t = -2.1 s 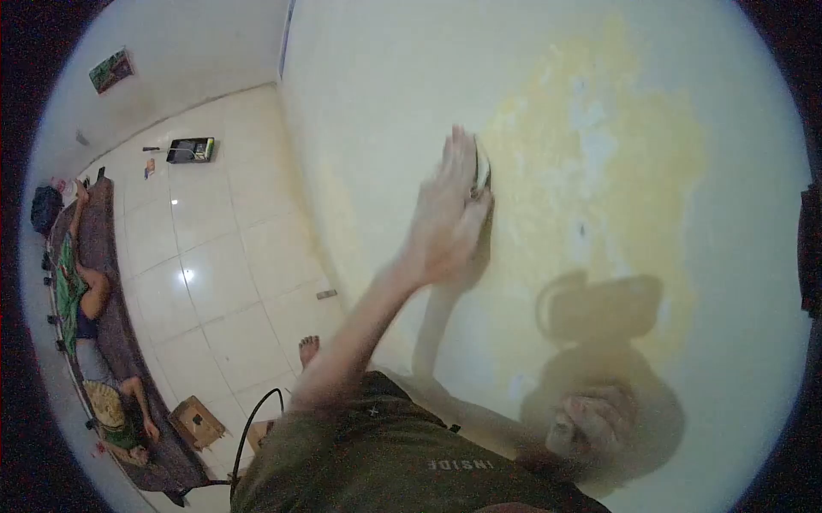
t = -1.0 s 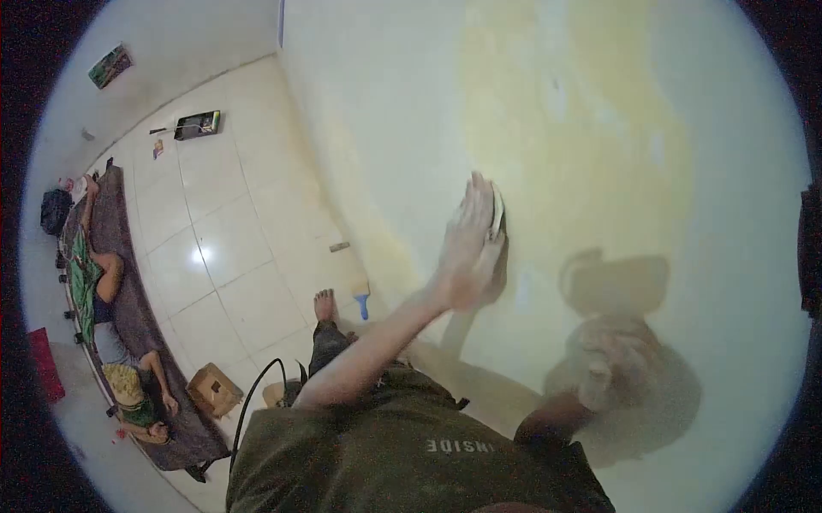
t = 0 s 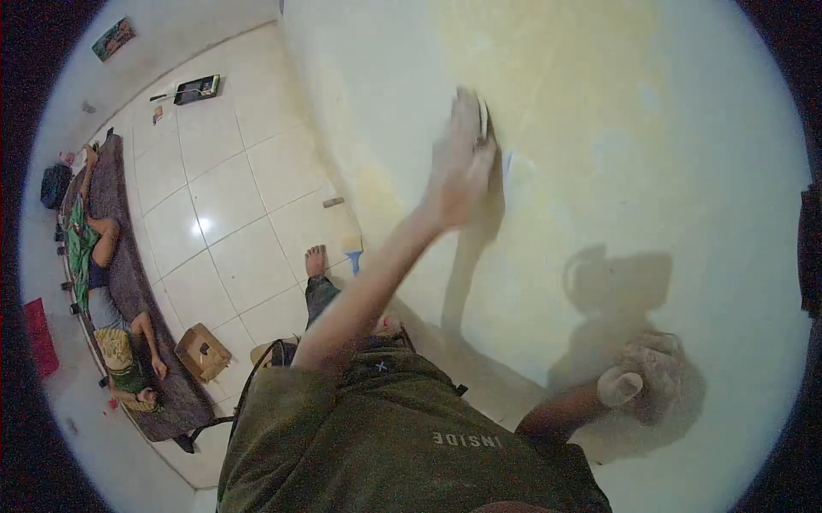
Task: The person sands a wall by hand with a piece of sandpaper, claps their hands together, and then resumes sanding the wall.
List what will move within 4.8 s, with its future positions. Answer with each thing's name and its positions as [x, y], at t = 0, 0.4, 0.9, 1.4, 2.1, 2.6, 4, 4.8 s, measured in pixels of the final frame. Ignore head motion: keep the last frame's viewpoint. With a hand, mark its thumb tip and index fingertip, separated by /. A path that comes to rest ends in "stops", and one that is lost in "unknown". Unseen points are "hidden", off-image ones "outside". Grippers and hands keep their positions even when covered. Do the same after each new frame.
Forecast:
folded sandpaper: [483, 121] [499, 176] [494, 209] [452, 182] [454, 189] [462, 222] [524, 148] [462, 245]
left hand: [489, 150]/[462, 99] [502, 206]/[481, 150] [503, 226]/[474, 182] [467, 206]/[444, 172] [493, 223]/[435, 168] [484, 243]/[440, 188] [563, 232]/[503, 119] [480, 273]/[443, 217]
right hand: [608, 402]/[650, 357] [621, 380]/[635, 348] [614, 401]/[630, 369] [567, 390]/[581, 360] [562, 396]/[576, 370] [556, 400]/[564, 375] [571, 358]/[581, 331] [541, 402]/[550, 383]

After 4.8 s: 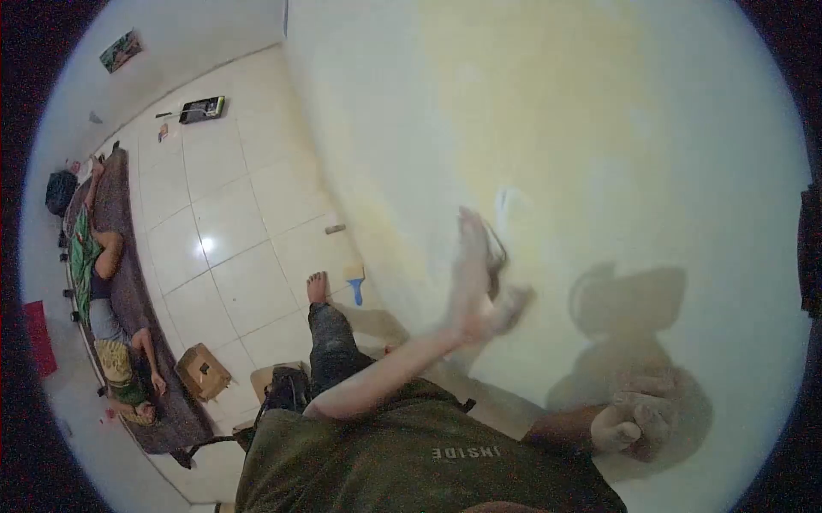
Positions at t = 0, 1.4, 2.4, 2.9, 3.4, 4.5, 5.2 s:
folded sandpaper: [495, 248] [477, 240] [467, 210] [478, 247] [446, 153] [475, 197] [456, 185]
left hand: [520, 280]/[469, 216] [513, 270]/[454, 203] [510, 257]/[447, 186] [513, 275]/[454, 202] [492, 182]/[430, 129] [519, 246]/[456, 156] [493, 220]/[440, 149]
right hand: [622, 435]/[634, 405] [614, 443]/[618, 410] [613, 451]/[612, 417] [606, 443]/[608, 417] [612, 442]/[613, 413] [630, 406]/[627, 393] [616, 389]/[626, 382]

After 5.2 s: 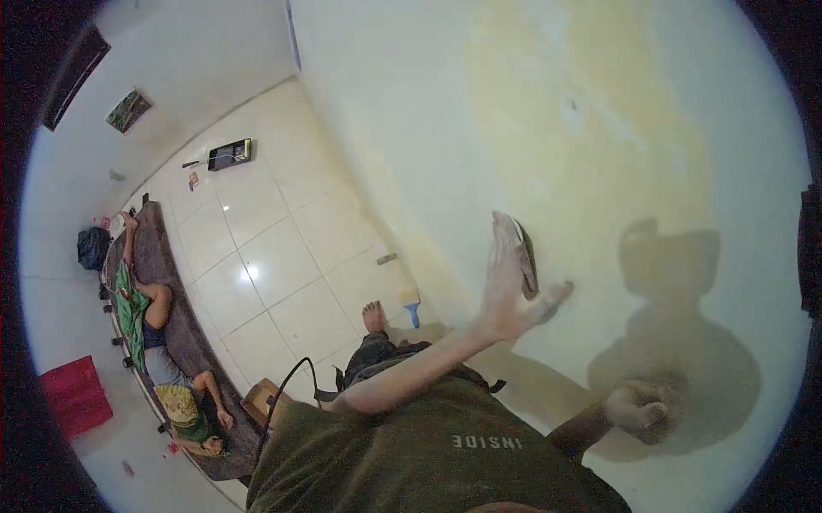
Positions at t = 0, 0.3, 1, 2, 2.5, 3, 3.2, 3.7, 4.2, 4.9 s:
folded sandpaper: [525, 254] [498, 201] [507, 164] [497, 106] [473, 73] [478, 111] [486, 137] [488, 123] [462, 91] [474, 110]
left hand: [561, 285]/[505, 217] [537, 217]/[474, 163] [551, 194]/[479, 119] [540, 141]/[470, 74] [527, 111]/[452, 52] [532, 153]/[455, 82] [530, 173]/[460, 99] [531, 146]/[459, 83] [506, 162]/[466, 120] [523, 153]/[474, 82]
right hand: [661, 407]/[669, 398] [659, 386]/[669, 377] [652, 378]/[661, 370] [650, 377]/[656, 368] [652, 374]/[658, 364] [651, 378]/[656, 367] [646, 377]/[651, 365] [636, 375]/[639, 365] [641, 374]/[643, 364] [648, 357]/[654, 348]

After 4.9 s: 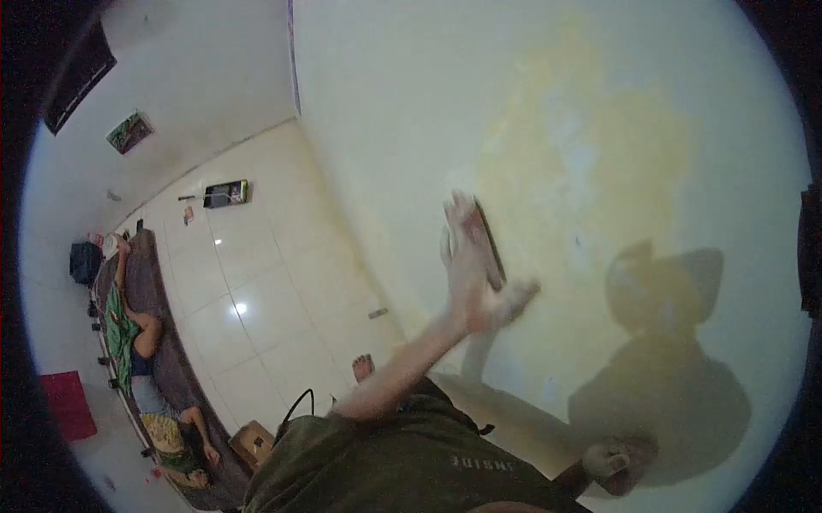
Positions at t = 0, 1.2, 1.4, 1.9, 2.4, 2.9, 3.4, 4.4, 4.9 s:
folded sandpaper: [485, 241] [478, 198] [506, 302] [494, 249] [477, 254] [487, 287] [469, 226] [516, 390] [433, 430]
left hand: [531, 290]/[488, 207] [535, 265]/[503, 194] [545, 352]/[512, 263] [521, 281]/[485, 220] [497, 274]/[468, 231] [501, 295]/[475, 248] [498, 271]/[468, 216] [494, 410]/[515, 390] [437, 447]/[427, 434]
right hand: [625, 461]/[632, 451] [592, 451]/[613, 445] [559, 438]/[578, 423] [530, 392]/[544, 361] [528, 388]/[542, 356] [529, 392]/[539, 366] [531, 397]/[541, 376] [538, 402]/[546, 392] [461, 441]/[478, 416]

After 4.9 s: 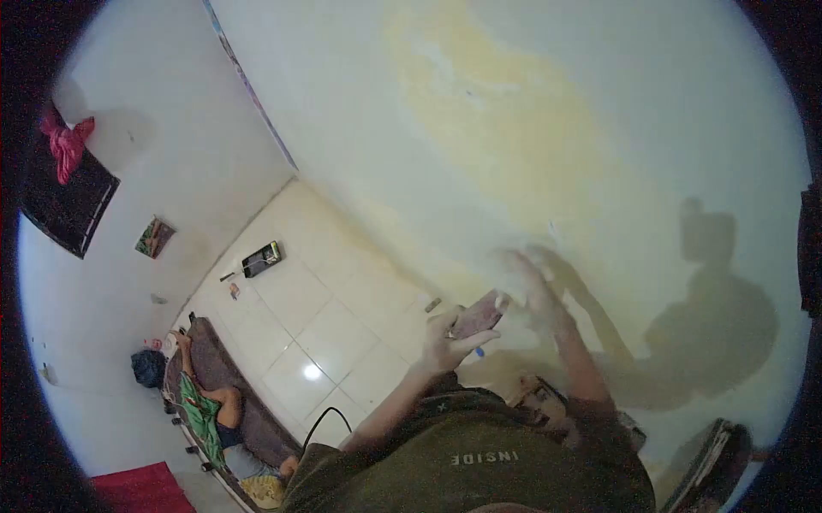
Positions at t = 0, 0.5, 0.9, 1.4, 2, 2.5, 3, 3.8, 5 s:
folded sandpaper: [477, 317] [504, 413] [431, 451] [234, 354] [257, 340] [252, 346] [260, 324] [312, 277] [471, 258]
left hand: [487, 334]/[473, 325] [504, 407]/[491, 412] [427, 432]/[417, 427] [231, 349]/[230, 331] [231, 322]/[256, 297] [254, 326]/[264, 292] [249, 287]/[286, 300] [302, 284]/[324, 248] [274, 125]/[312, 135]
right hand: [491, 293]/[493, 259] [510, 416]/[520, 400] [429, 463]/[437, 441] [233, 353]/[234, 339] [253, 337]/[270, 313] [248, 351]/[260, 322] [267, 314]/[278, 316] [327, 274]/[317, 257] [441, 222]/[477, 260]

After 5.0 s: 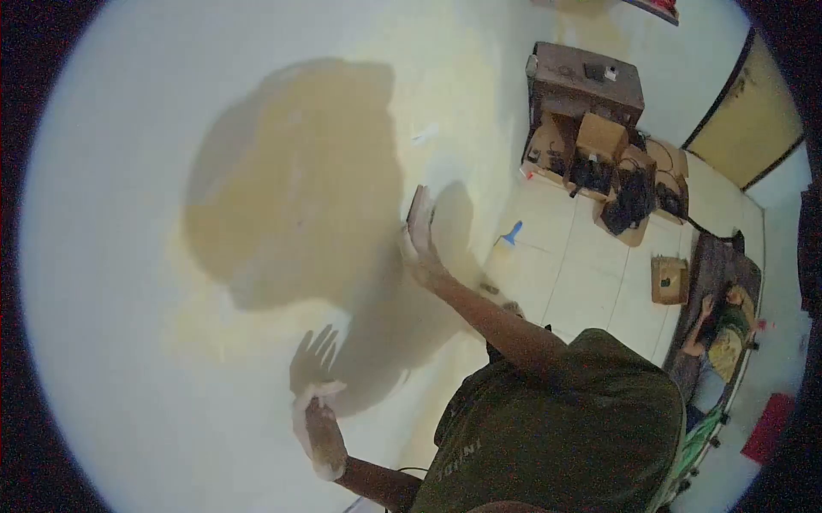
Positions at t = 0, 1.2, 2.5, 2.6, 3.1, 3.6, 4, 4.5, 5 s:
folded sandpaper: [415, 206] [434, 174] [419, 158] [437, 131] [408, 185] [406, 169] [388, 201] [401, 173] [387, 233]
left hand: [309, 433]/[317, 389] [387, 305]/[377, 261] [378, 272]/[375, 239] [382, 276]/[383, 248] [387, 303]/[386, 279] [388, 322]/[381, 299] [389, 340]/[384, 316] [374, 358]/[369, 341] [382, 371]/[377, 349]
right hand: [389, 245]/[415, 202] [411, 184]/[436, 161] [395, 160]/[430, 137] [412, 136]/[443, 121] [385, 191]/[417, 159] [375, 194]/[412, 154] [360, 220]/[396, 176] [367, 188]/[408, 157] [359, 246]/[396, 209]

